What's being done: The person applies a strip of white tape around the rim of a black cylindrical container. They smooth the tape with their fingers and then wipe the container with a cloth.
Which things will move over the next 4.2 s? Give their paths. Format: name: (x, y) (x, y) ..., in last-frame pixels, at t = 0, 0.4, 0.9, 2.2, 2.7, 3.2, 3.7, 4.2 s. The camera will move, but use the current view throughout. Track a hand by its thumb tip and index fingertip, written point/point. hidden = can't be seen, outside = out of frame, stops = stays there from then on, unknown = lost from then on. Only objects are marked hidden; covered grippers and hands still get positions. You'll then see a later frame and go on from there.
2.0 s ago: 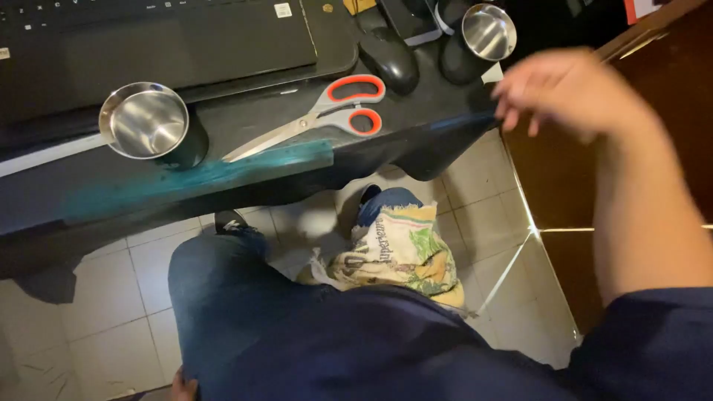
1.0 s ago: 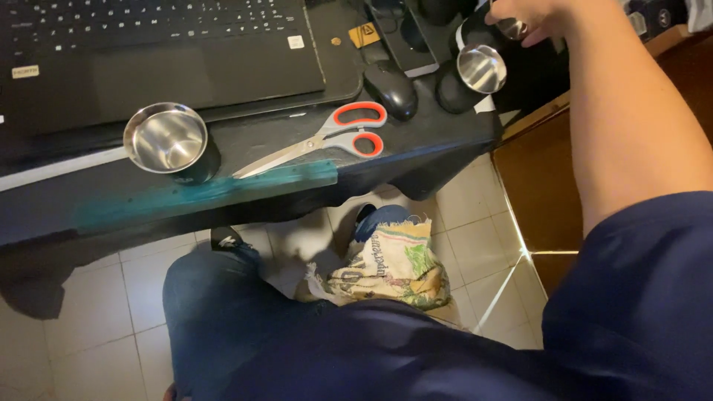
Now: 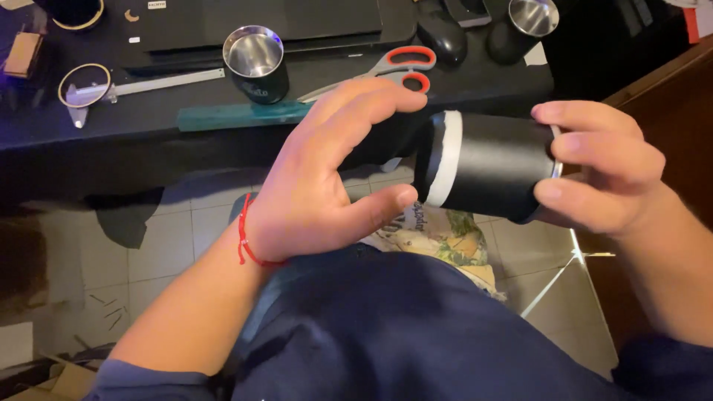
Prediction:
plain black steel cup: (488, 163) (476, 204) (422, 230) (424, 186) (437, 167) (502, 126) (446, 187) (396, 214)
white tape strip: (448, 159) (454, 138) (401, 198) (388, 157) (398, 142) (411, 143) (377, 172) (382, 206)
left hand: (414, 191)/(418, 106) (399, 260)/(419, 126) (363, 221)/(419, 157) (374, 185)/(377, 182) (358, 170)/(365, 185) (367, 237)/(347, 230) (371, 170)/(374, 173) (351, 125)/(293, 68)
right hand: (523, 182)/(545, 186) (513, 211)/(516, 101) (477, 185)/(421, 176) (430, 226)/(453, 139) (431, 200)/(466, 127) (496, 156)/(472, 112) (472, 228)/(479, 138) (426, 250)/(415, 180)

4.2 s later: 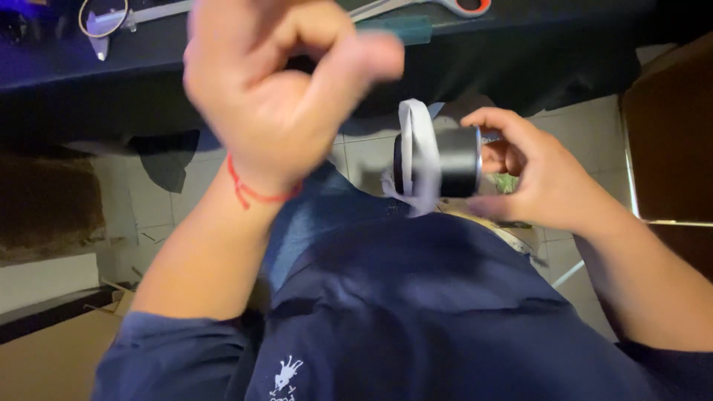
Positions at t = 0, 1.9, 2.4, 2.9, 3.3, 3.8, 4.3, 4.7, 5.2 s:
plain black steel cup: (439, 163) hidden hidden (513, 80) (424, 103) (420, 105) (421, 113) (417, 115) (435, 175)
white tape strip: (421, 156) (265, 95) (150, 53) (141, 47) stops
white tape strip: hidden hidden hidden (502, 75) (398, 115) (393, 66) (391, 76) (381, 83) (361, 121)
left hand: (391, 40)/outside (270, 113)/(254, 73) (192, 79)/(160, 48) (172, 110)/(145, 84) (348, 133)/(347, 109) (351, 99)/(362, 118) (372, 125)/(369, 129) (347, 94)/(328, 136) (291, 54)/(304, 42)

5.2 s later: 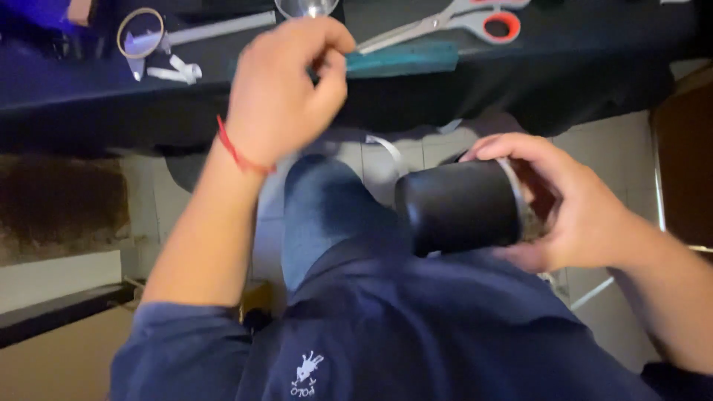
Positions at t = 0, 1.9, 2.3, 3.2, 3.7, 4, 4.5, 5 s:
black steel cup with logo: (310, 8) (310, 8) (310, 8) outside (353, 96) (408, 138) (432, 264) (398, 314)
white tape strip: (389, 150) (319, 137) (360, 160) (500, 148) (494, 143) (478, 145) (504, 239) (543, 288)
left hand: (325, 88)/(338, 78) (309, 125)/(292, 156) (345, 147)/(320, 177) (342, 24)/(319, 34) (327, 69)/(317, 95) (386, 170)/(372, 183) (371, 278)/(368, 258) (387, 321)/(402, 251)
right hand: (495, 255)/(482, 158) (494, 34)/outside (353, 143)/(344, 129) (486, 143)/(472, 142) (496, 133)/(495, 143) (446, 177)/(481, 146) (469, 275)/(488, 237) (512, 311)/(488, 288)

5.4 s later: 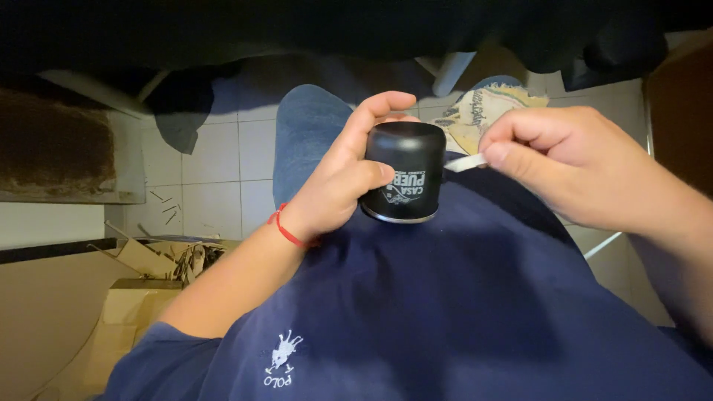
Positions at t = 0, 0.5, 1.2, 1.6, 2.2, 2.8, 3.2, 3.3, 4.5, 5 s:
black steel cup with logo: (403, 172) (409, 177) (411, 179) (415, 178) (418, 178) (423, 179) (417, 180) (414, 179) (417, 191) (418, 184)
white tape strip: (468, 163) (432, 157) (429, 165) (433, 167) (433, 168) (430, 168) (427, 171) (426, 166) (421, 182) (419, 184)
left hand: (386, 175)/(410, 103) (398, 184)/(419, 119) (398, 188)/(422, 122) (419, 192)/(426, 132) (421, 158)/(425, 117) (410, 152)/(433, 116) (414, 171)/(435, 123) (416, 165)/(433, 128) (399, 179)/(429, 119) (405, 178)/(435, 126)
right hand: (488, 151)/(489, 171) (441, 159)/(465, 173) (439, 164)/(461, 183) (444, 168)/(469, 185) (445, 166)/(470, 188) (451, 167)/(477, 181) (451, 164)/(467, 174) (453, 161)/(467, 170) (452, 165)/(471, 169) (440, 173)/(464, 181)

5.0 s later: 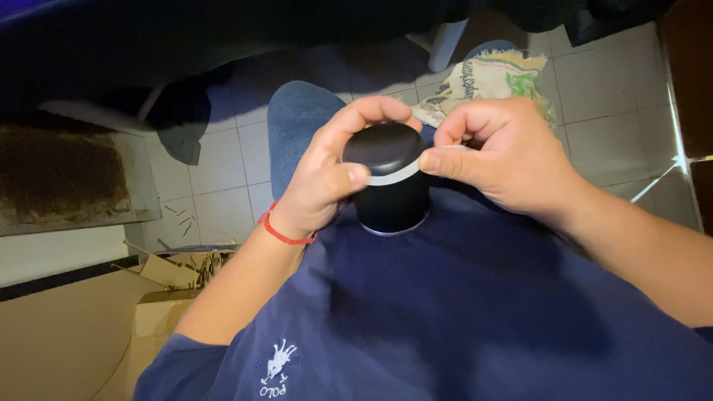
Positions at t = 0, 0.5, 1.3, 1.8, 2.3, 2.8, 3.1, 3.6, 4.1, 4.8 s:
black steel cup with logo: (388, 178) (384, 175) (364, 122) (397, 145) (411, 162) (421, 159) (414, 162) (384, 120) (379, 136) (360, 140)
white tape strip: (396, 176) (396, 150) (316, 84) (359, 143) (393, 193) (395, 188) (382, 178) (357, 145) (368, 176) (339, 169)
frayed printed cloth: (490, 85) (490, 85) (490, 85) (490, 85) (490, 85) (490, 85) (481, 94) (502, 109) (434, 125) (398, 115)
left hand: (369, 174)/(403, 113) (375, 158)/(400, 106) (332, 147)/(306, 73) (385, 183)/(360, 100) (414, 210)/(398, 97) (420, 200)/(417, 131) (409, 190)/(408, 139) (368, 137)/(390, 99) (406, 183)/(353, 78) (375, 170)/(352, 94)
right hand: (420, 160)/(447, 165) (415, 137)/(430, 151) (408, 180)/(411, 70) (424, 185)/(411, 90) (451, 161)/(429, 126) (471, 92)/(427, 92) (491, 129)/(489, 105) (528, 148)/(504, 121) (455, 208)/(457, 175) (479, 159)/(442, 120)

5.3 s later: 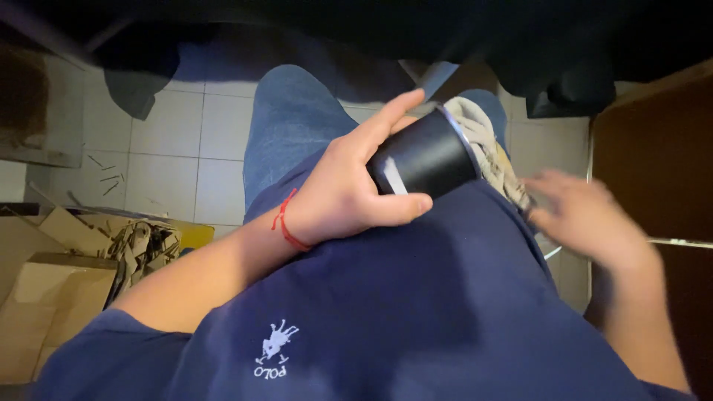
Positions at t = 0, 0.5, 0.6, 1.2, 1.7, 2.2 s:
black steel cup with logo: (424, 157) (439, 171) (442, 163) (433, 164) (434, 168) (431, 177)
white tape strip: (393, 176) (410, 180) (413, 171) (407, 181) (406, 180) (401, 190)
left hand: (423, 204)/(422, 95) (433, 215)/(435, 134) (421, 173)/(423, 153) (413, 151)/(413, 164) (416, 143)/(416, 153) (414, 163)/(405, 163)
right hand: (527, 208)/(517, 182) (450, 194)/(445, 125) (451, 182)/(445, 128) (442, 166)/(431, 132) (444, 185)/(435, 131) (438, 210)/(439, 143)

